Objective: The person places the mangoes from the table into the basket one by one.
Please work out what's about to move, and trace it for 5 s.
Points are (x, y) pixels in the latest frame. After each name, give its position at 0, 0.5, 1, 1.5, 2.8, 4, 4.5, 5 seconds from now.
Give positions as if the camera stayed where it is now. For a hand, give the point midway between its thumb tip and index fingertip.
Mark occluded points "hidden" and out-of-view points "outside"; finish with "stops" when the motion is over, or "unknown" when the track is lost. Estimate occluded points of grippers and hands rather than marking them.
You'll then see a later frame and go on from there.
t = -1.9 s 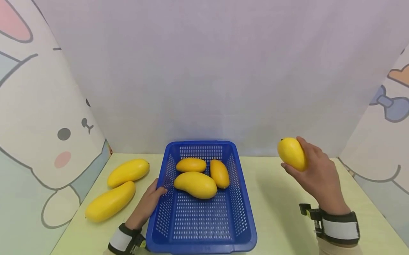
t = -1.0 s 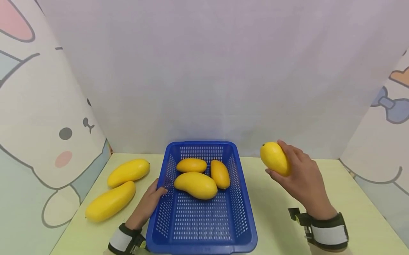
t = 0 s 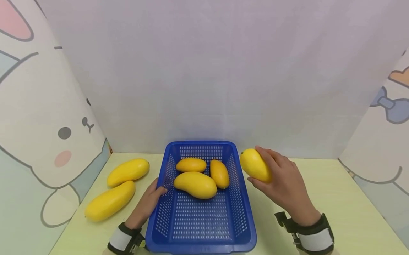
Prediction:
large yellow mango: (257, 166) (250, 169) (241, 173) (235, 177) (216, 183) (196, 189) (191, 194) (187, 197)
right hand: (255, 164) (249, 168) (240, 173) (232, 177) (213, 183) (195, 190) (190, 196) (185, 200)

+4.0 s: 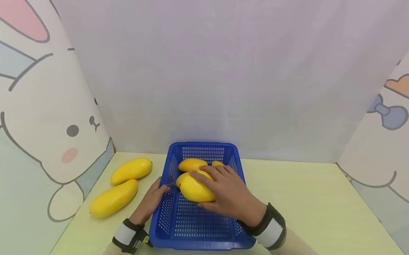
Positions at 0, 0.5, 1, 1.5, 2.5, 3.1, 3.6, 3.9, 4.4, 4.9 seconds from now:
large yellow mango: (199, 187) (193, 192) (190, 194) (186, 197) (183, 208) (181, 215) (182, 218) (182, 216) (182, 213) (182, 213)
right hand: (197, 188) (192, 194) (188, 197) (184, 198) (182, 211) (180, 221) (181, 228) (180, 228) (179, 226) (181, 223)

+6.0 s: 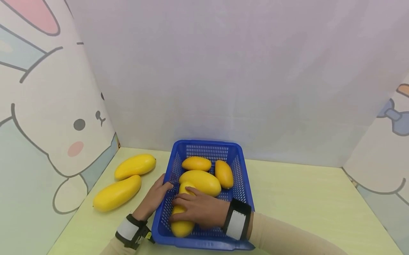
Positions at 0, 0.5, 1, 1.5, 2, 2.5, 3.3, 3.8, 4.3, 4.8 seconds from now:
right hand: (183, 221) (183, 221) (183, 221) (184, 224) (178, 219) (180, 201) (193, 181) (201, 176) (213, 170) (227, 165)

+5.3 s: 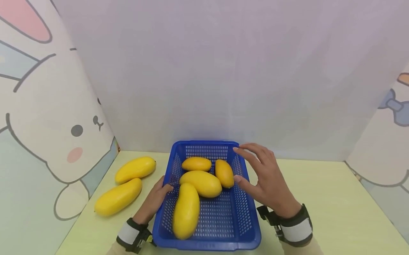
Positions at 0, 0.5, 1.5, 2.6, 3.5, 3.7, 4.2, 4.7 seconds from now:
left hand: (176, 178) (176, 179) (176, 179) (176, 178) (176, 178) (176, 178) (173, 176) (167, 173)
right hand: (238, 162) (251, 156) (253, 157) (239, 163) (239, 170) stops

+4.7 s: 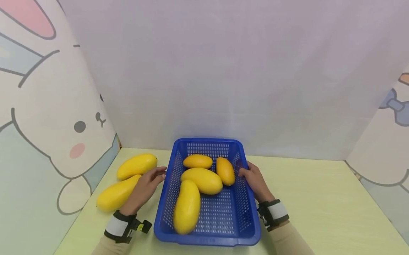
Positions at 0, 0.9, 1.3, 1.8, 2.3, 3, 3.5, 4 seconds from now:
left hand: (169, 170) (161, 171) (154, 176) (145, 179) (140, 182) (136, 186) stops

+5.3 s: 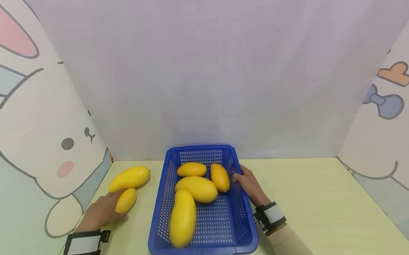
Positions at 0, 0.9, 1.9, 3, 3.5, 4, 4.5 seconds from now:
long yellow mango: (117, 207) (118, 205) (118, 197) (120, 186) (121, 185) (124, 184) (127, 185)
left hand: (130, 202) (131, 201) (129, 191) (128, 182) (130, 181) (132, 180) (135, 181)

